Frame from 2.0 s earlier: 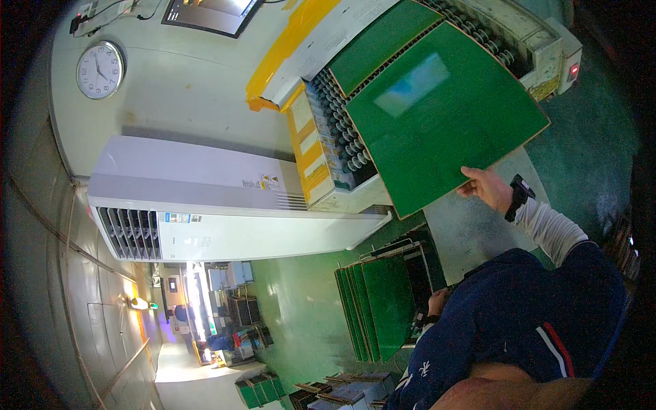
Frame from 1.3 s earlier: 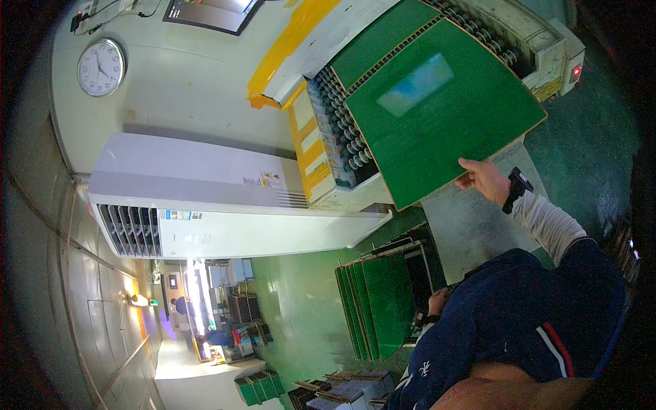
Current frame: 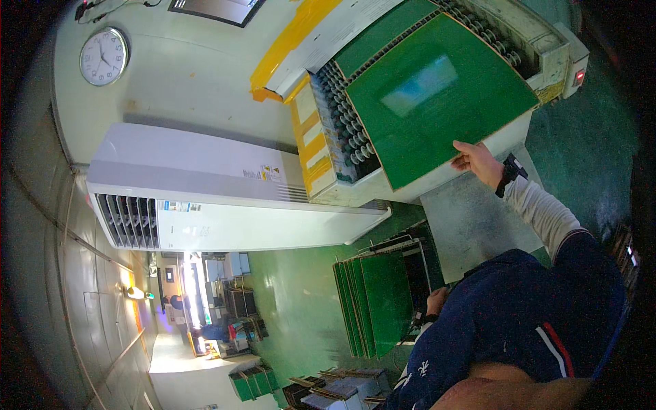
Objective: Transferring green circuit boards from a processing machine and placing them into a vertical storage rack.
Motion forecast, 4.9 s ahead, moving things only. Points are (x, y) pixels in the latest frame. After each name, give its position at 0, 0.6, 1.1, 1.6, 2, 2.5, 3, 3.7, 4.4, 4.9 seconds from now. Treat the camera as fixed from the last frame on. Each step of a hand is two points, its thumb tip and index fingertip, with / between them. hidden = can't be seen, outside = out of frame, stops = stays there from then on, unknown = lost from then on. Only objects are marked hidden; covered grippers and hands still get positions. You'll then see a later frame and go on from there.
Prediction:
green circuit board: (438, 98) (437, 90) (410, 66) stops
green circuit board: (387, 302) (387, 302) (387, 302) (387, 302) (394, 301) (399, 297) (399, 296) (369, 323) (411, 151) (500, 147)
left hand: (445, 288)/(446, 288) (445, 292)/(444, 293) (434, 295)/(436, 295) (389, 322)/(378, 325) (391, 325)/(379, 326) (392, 322)/(386, 322) (388, 325)/(389, 323) (350, 347)/(342, 345) (449, 295)/(448, 290) (471, 276)/(470, 273)
right hand: (457, 140)/(455, 152) (458, 129)/(454, 139) (449, 197)/(453, 208) (395, 270)/(400, 268) (377, 305)/(369, 298) (389, 300)/(387, 297) (392, 296)/(390, 296) (343, 313)/(343, 312) (480, 169)/(476, 158) (557, 191)/(549, 191)

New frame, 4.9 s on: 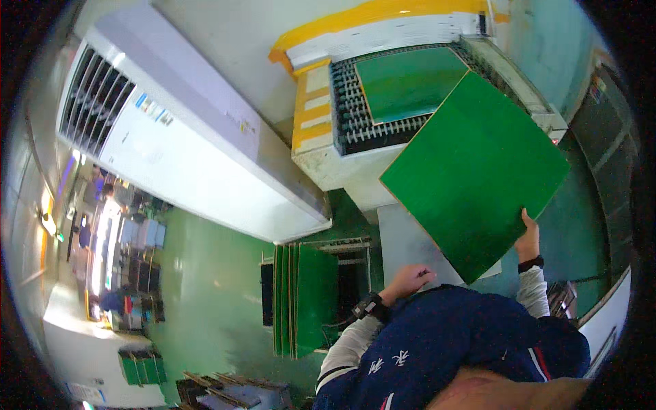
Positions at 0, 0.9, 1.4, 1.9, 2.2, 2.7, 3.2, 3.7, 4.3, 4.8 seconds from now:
green circuit board: (475, 174) (461, 171) (465, 172) (460, 165) (456, 161) (459, 158) (457, 156) (456, 153) (456, 149) (457, 146)
left hand: (432, 277)/(429, 277) (411, 268)/(412, 273) (391, 295)/(386, 299) (385, 299)/(383, 302) stops
right hand: (522, 210)/(515, 210) (490, 220)/(479, 219) (487, 221)/(474, 221) (474, 214)/(466, 218) (471, 211)/(463, 215) (469, 209)/(462, 213) (469, 204)/(461, 207) (469, 199)/(463, 204) (468, 195)/(460, 199) (468, 191)/(460, 196)

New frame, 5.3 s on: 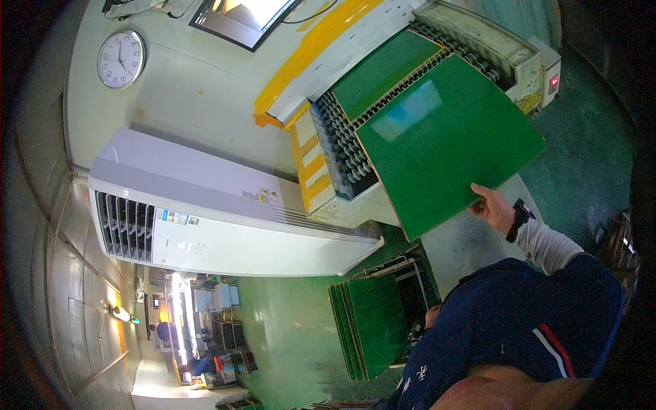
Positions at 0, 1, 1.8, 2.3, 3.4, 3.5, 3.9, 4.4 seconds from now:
green circuit board: (448, 140) (440, 133) (434, 125) (435, 123) (411, 107) stops
left hand: (442, 305)/(443, 305) (440, 306)/(441, 305) (442, 306)/(442, 307) (445, 306)/(442, 307) (442, 307)/(441, 308) (443, 306)/(442, 308) (442, 308)/(442, 311) (434, 314)/(435, 316)
right hand: (475, 184)/(470, 191) (466, 172)/(463, 180) (458, 161)/(457, 168) (457, 160)/(459, 165) (453, 168)/(452, 179) (456, 180)/(455, 190) (462, 233)/(465, 242) (470, 247)/(472, 252)

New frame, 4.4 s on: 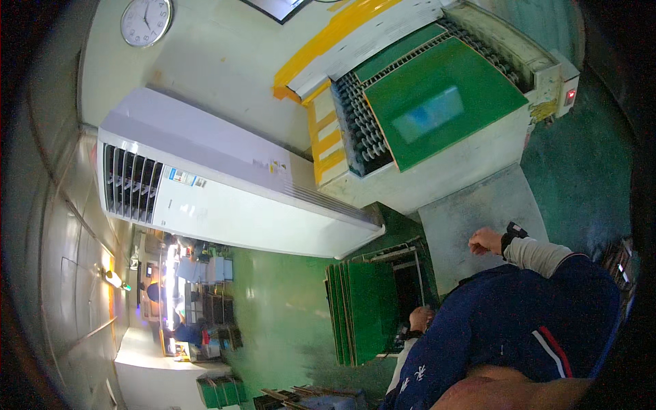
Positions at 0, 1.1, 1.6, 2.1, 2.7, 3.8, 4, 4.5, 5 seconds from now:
green circuit board: (373, 311) (360, 312) (361, 312) (362, 309) (361, 304) (384, 277) (413, 246) (478, 189) (478, 173)
left hand: (427, 307)/(428, 309) (366, 322)/(353, 321) (365, 315)/(353, 313) (368, 315)/(363, 314) (368, 317)/(366, 317) (342, 308)/(340, 308) (362, 272)/(361, 270) (432, 161)/(425, 150) (444, 133)/(436, 115)
right hand: (470, 241)/(471, 247) (470, 250)/(471, 252) (466, 254)/(469, 258) (464, 256)/(466, 260) (461, 261)/(464, 265) (445, 266)/(440, 267) (464, 258)/(457, 257) (502, 239)/(493, 246) (509, 231)/(497, 233)

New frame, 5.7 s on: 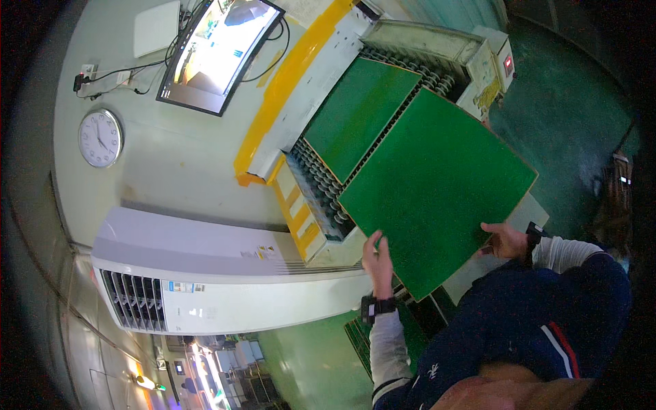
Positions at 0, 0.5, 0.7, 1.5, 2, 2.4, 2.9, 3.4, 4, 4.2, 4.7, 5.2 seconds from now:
green circuit board: (439, 187) (427, 195) (437, 185) (427, 178) (420, 176) (417, 173) (411, 171) (412, 166) (407, 162) (405, 161) (404, 157) (402, 155)
left hand: (385, 240)/(380, 234) (438, 303)/(441, 303) (454, 307)/(452, 307) (452, 306)/(453, 307) (452, 308)/(453, 308) (451, 308)/(447, 306) (453, 310)/(454, 310) stops
right hand: (484, 224)/(473, 232) (479, 218)/(468, 228) (483, 213)/(472, 223) (470, 205)/(463, 215) (465, 203)/(456, 211) (461, 199)/(454, 207) (456, 194)/(449, 203) (454, 189)/(448, 197) (448, 185)/(443, 192) (446, 183)/(441, 191) (442, 178)/(437, 185) (439, 173)/(434, 182)

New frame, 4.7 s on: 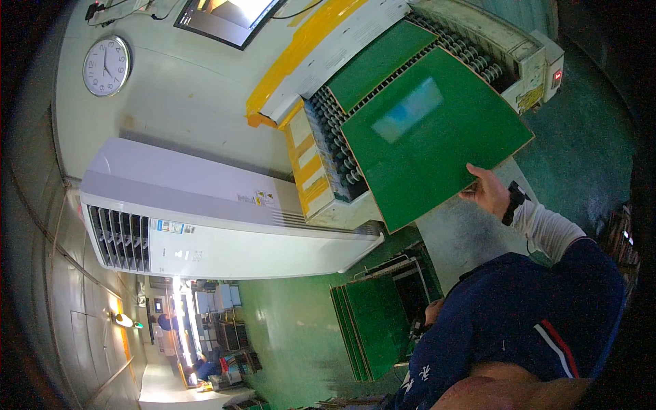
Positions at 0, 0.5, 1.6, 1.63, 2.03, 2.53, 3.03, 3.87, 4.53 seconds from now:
green circuit board: (435, 132) (432, 129) (425, 124) (425, 124) (425, 121) (427, 119) (395, 145) stops
left hand: (442, 299)/(443, 299) (443, 301)/(443, 302) (444, 304)/(444, 305) (444, 305)/(444, 305) (447, 307)/(446, 305) (452, 310)/(449, 307) (448, 310)/(449, 310) (457, 317)/(459, 320) (460, 314)/(462, 318)
right hand: (469, 164)/(461, 170) (467, 159)/(459, 166) (460, 150)/(453, 157) (460, 149)/(453, 157) (461, 146)/(454, 152) (463, 139)/(457, 147) (417, 288)/(417, 302) outside outside

